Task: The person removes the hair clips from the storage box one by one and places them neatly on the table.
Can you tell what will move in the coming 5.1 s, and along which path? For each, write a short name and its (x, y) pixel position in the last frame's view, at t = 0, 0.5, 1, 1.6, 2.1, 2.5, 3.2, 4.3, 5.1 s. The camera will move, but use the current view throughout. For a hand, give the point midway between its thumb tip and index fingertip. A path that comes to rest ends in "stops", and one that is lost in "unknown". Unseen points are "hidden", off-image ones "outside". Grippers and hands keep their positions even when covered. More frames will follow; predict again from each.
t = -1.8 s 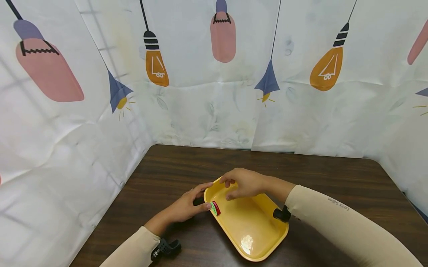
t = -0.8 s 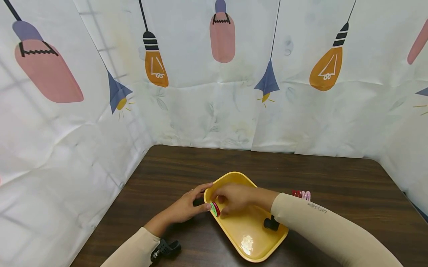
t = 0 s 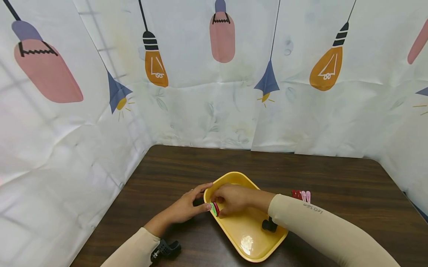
green hair clip: (213, 209) (213, 209) (214, 209) (214, 206) (215, 203) (218, 200) (228, 187) (258, 176) (280, 177)
right hand: (209, 212) (209, 212) (209, 213) (207, 209) (209, 208) (212, 205) (221, 191) (252, 180) (275, 181)

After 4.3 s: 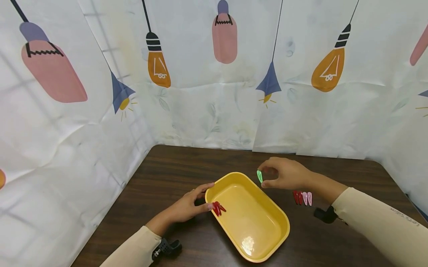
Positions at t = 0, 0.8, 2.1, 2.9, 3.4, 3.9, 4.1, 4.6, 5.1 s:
green hair clip: (259, 177) (281, 178) (310, 186) (315, 197) stops
right hand: (254, 181) (276, 182) (306, 190) (311, 202) (310, 204) (311, 203) (310, 200) (302, 188) (291, 182)

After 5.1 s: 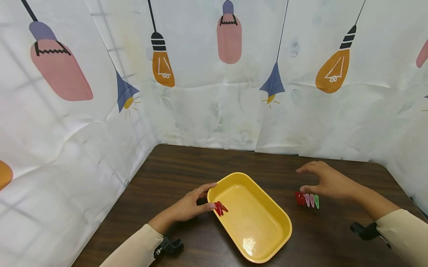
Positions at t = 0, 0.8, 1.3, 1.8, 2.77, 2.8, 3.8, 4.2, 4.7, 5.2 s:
right hand: (294, 183) (273, 181) (259, 181) (250, 180) (230, 186) (229, 186) (217, 202) (216, 205) (215, 211) (215, 211)

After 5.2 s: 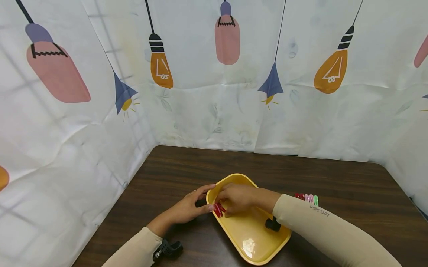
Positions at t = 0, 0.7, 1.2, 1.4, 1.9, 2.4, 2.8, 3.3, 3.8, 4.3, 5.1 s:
red hair clip: (222, 208) (222, 202) (223, 196) (225, 193) (232, 188) (241, 183) (251, 180) (266, 181) (277, 183) (284, 187) (290, 195)
right hand: (214, 212) (215, 207) (215, 200) (217, 198) (224, 192) (234, 189) (244, 186) (259, 186) (271, 187) (279, 190) (284, 198)

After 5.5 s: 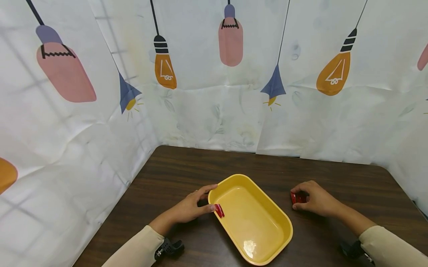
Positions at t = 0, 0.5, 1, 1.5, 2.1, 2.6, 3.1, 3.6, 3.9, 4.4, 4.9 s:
right hand: (287, 202) (288, 203) (287, 196) (279, 188) (263, 185) (249, 186) (237, 186) (228, 187) (223, 189) (216, 197) (213, 210)

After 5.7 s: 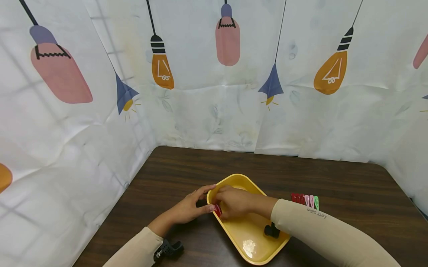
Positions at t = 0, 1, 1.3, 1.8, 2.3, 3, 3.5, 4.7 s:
red hair clip: (219, 210) (219, 209) (219, 207) (224, 200) (230, 193) (242, 185) (252, 182) (273, 185)
right hand: (210, 214) (211, 214) (213, 212) (218, 205) (224, 197) (235, 190) (246, 186) (267, 189)

